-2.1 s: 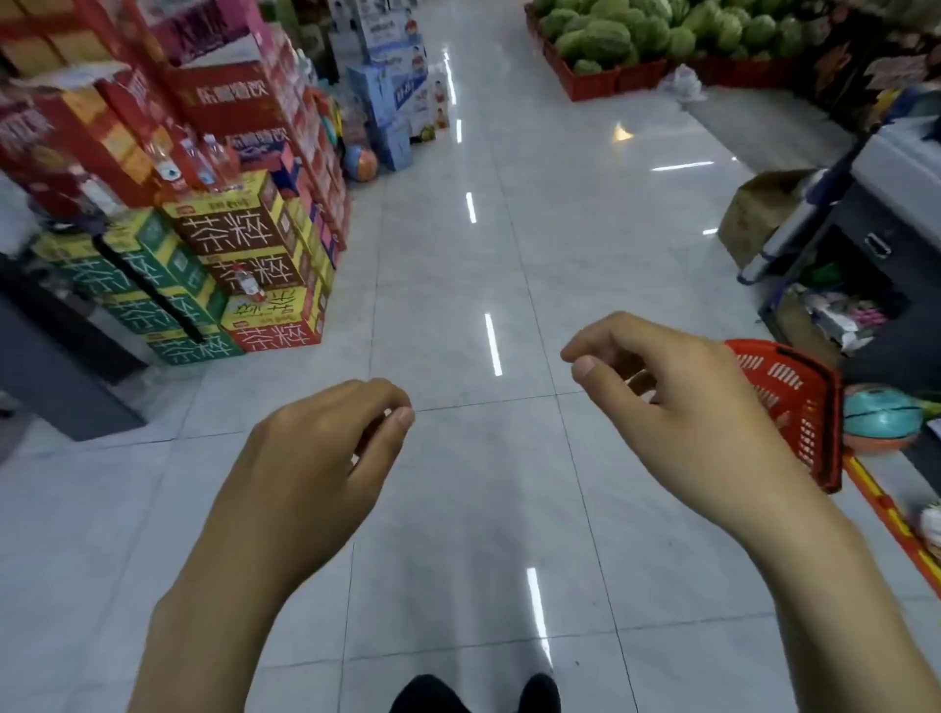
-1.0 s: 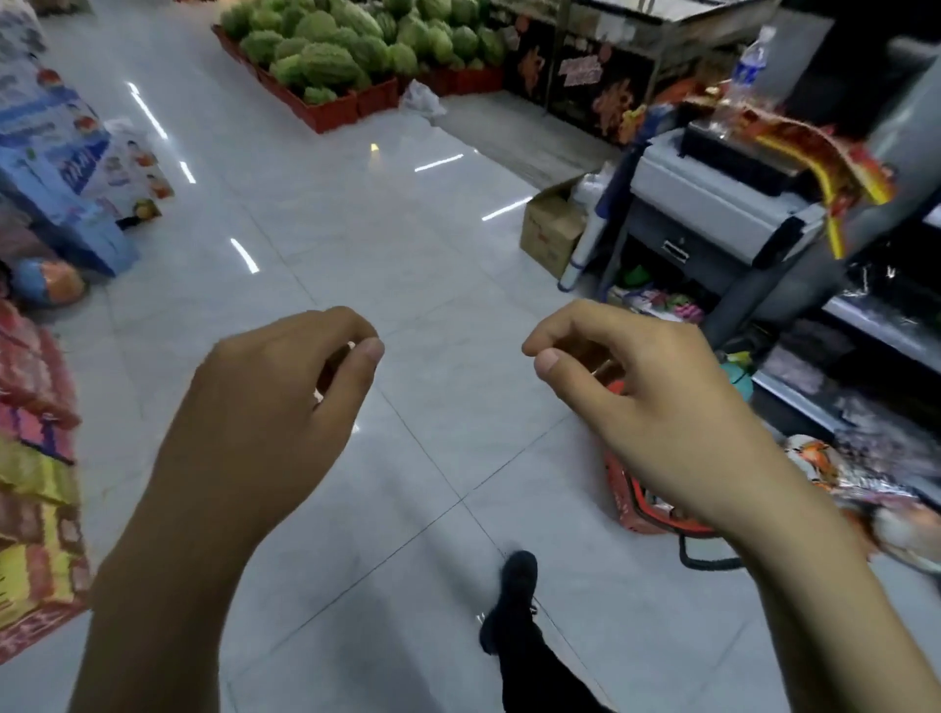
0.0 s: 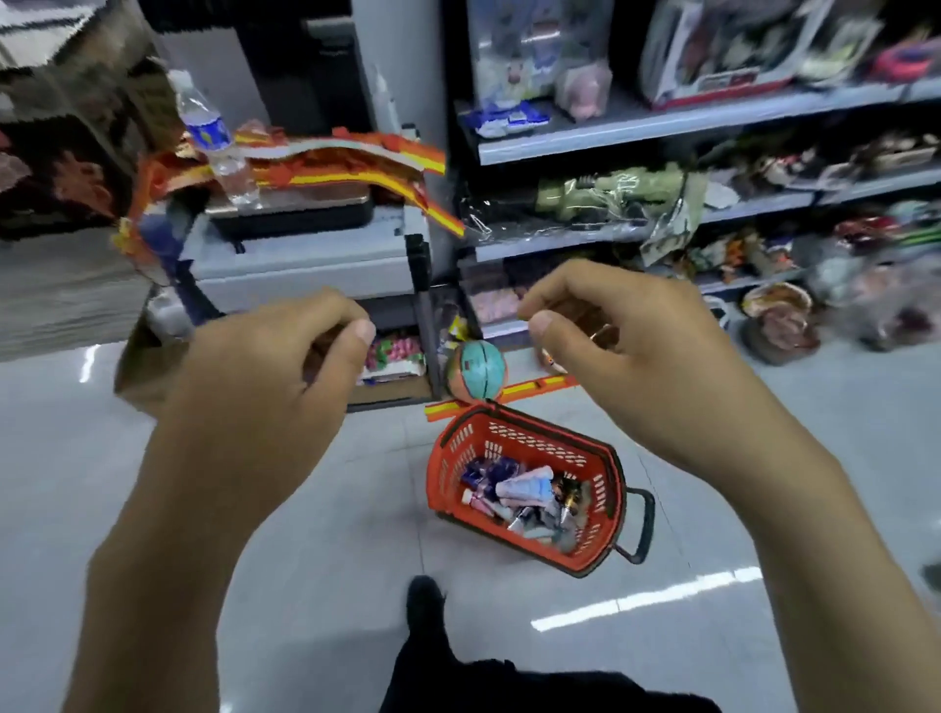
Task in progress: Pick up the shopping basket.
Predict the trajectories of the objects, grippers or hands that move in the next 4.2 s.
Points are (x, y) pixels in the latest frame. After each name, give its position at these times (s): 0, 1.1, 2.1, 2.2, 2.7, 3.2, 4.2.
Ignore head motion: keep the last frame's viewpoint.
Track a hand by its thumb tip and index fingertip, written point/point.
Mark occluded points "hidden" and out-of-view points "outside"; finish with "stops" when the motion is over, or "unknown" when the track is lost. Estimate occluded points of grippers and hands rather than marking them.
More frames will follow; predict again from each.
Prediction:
red shopping basket: (526, 490) (526, 490) (530, 471) (531, 466) (573, 386) (567, 393) outside
left hand: (350, 318)/(355, 337) (493, 408)/(483, 411) (456, 421)/(452, 414) (457, 410)/(452, 401) (488, 293)/(486, 286) (538, 220)/(545, 191) outside
right hand: (530, 317)/(518, 329) (555, 427)/(572, 426) (606, 504)/(616, 501) (609, 500)/(622, 499) (707, 447)/(745, 450) (763, 574)/(792, 608) outside

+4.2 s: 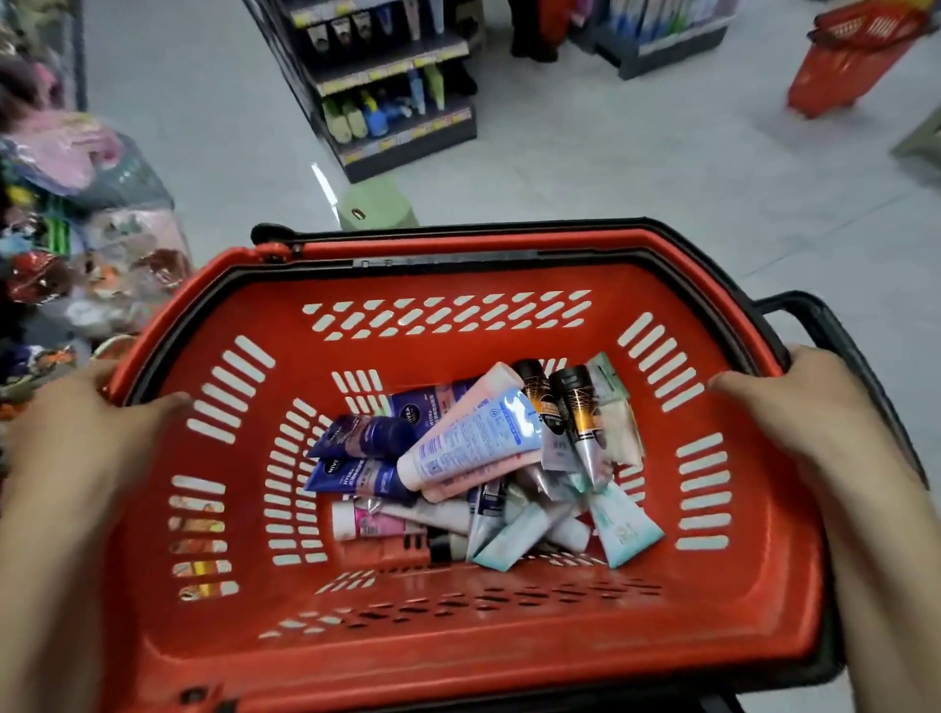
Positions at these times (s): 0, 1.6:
red shopping basket: (470, 470) (380, 30)
left hand: (198, 390)/(159, 395) (250, 1)/outside
right hand: (702, 378)/(727, 376) outside/(516, 5)

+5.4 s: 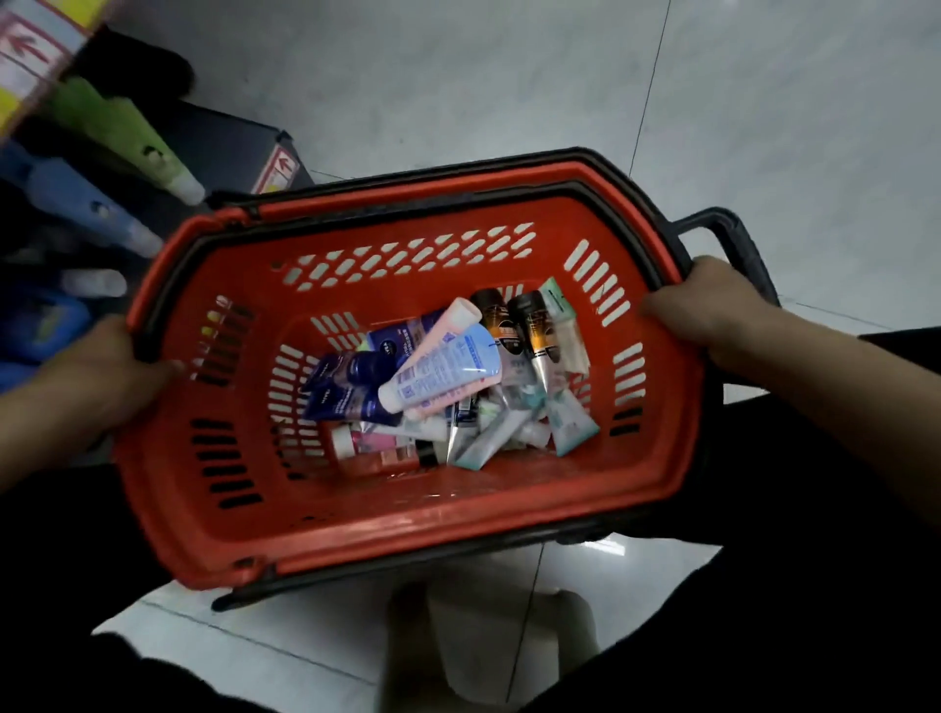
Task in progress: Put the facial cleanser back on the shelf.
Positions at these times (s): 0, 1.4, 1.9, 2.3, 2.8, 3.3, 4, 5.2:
red shopping basket: (416, 379) (456, 364) stops
silver, black and orange cleanser tube: (501, 335) (491, 354) (292, 306) (268, 278) (91, 128) outside outside outside
silver, black and orange cleanser tube: (537, 338) (525, 310) (449, 178) (417, 286) (293, 130) outside outside outside
left hand: (57, 393)/(38, 371) (458, 393)/(468, 343) (353, 322)/(351, 357) (379, 346)/(375, 287) (149, 168)/(233, 163) outside outside outside
right hand: (635, 300)/(652, 291) (556, 310)/(555, 308) (505, 113)/(485, 125) (405, 156)/(397, 176) (292, 180)/(263, 94) outside outside outside

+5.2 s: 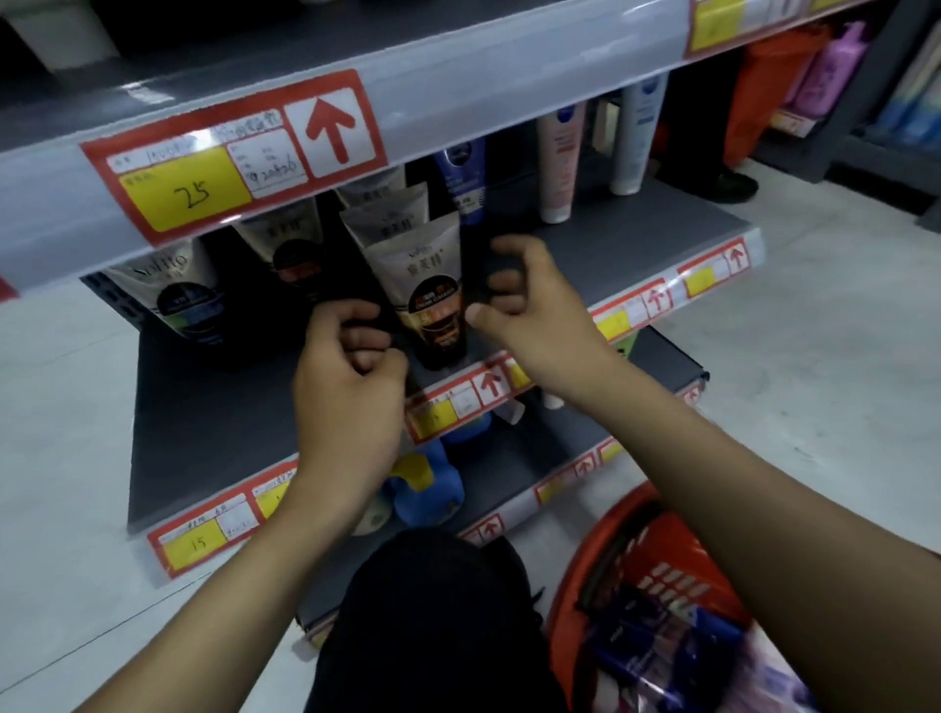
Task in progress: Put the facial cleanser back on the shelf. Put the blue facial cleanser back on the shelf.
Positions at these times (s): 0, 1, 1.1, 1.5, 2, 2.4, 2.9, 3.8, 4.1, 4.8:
dark blue Nivea Men cleanser tube: outside outside outside outside (747, 703) outside outside (579, 238) (520, 212) (528, 182)
dark blue Nivea Men cleanser tube: (629, 625) (629, 625) (629, 625) (637, 614) (643, 603) (751, 646) (926, 658) (708, 305) (644, 266) (640, 216)
left hand: (390, 352)/(385, 308) outside (694, 679)/(675, 698) (713, 636)/(708, 671) (717, 622)/(686, 614) outside/(812, 684) (831, 670)/(880, 602) (554, 239)/(545, 192) (493, 219)/(459, 186) (465, 252)/(443, 215)
right hand: (465, 310)/(486, 246) outside outside outside outside outside outside (736, 329)/(732, 293) (659, 283)/(661, 253) (649, 234)/(657, 208)

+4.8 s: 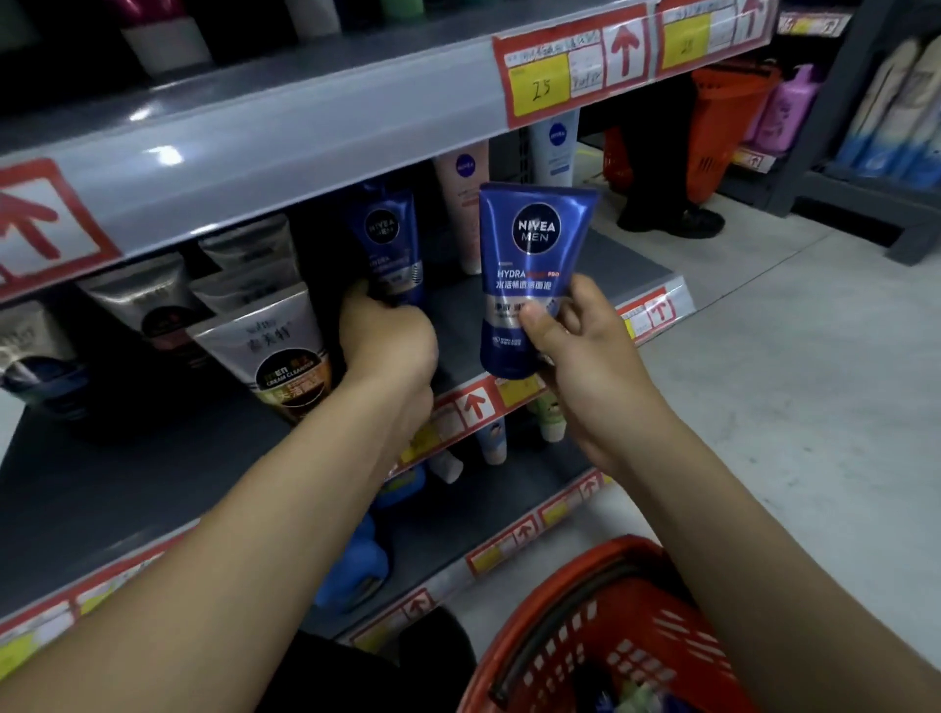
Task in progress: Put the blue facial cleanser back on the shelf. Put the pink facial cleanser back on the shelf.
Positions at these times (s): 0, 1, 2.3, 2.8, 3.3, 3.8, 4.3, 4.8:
dark blue Nivea Men cleanser tube: (388, 247) (379, 215) stops
dark blue Nivea Men cleanser tube: (528, 276) (419, 282) stops
pink Nivea cleanser tube: outside outside outside outside outside outside outside (613, 340)
pink Nivea cleanser tube: outside outside outside outside outside outside outside (886, 388)
left hand: (333, 320)/(322, 278) (431, 361)/(385, 301) outside outside outside outside outside (612, 381)/(600, 328)
right hand: (522, 300)/(525, 273) (481, 313)/(498, 273) outside outside outside outside outside (836, 471)/(816, 404)

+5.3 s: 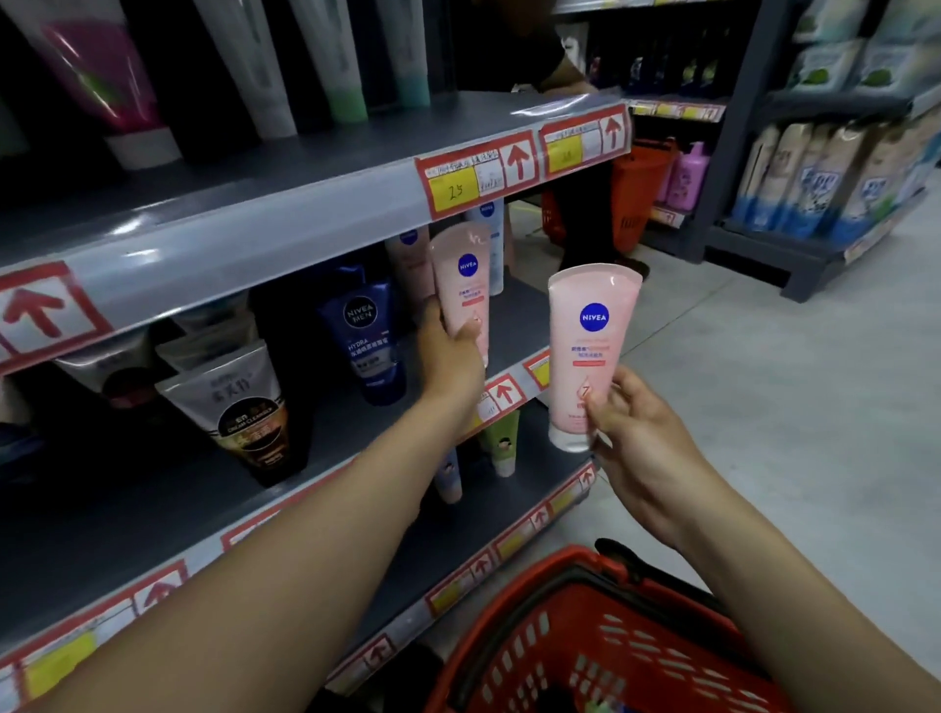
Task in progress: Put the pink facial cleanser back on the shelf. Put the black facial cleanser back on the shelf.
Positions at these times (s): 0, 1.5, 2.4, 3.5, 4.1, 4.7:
pink Nivea cleanser tube: (465, 291) (421, 283) (421, 283) hidden hidden hidden
pink Nivea cleanser tube: (587, 353) (480, 294) (465, 321) stops
left hand: (472, 325)/(453, 299) (490, 359)/(453, 305) (479, 384)/(462, 343) outside outside outside
right hand: (585, 395)/(574, 362) (474, 324)/(465, 299) (545, 350)/(549, 319) outside outside outside

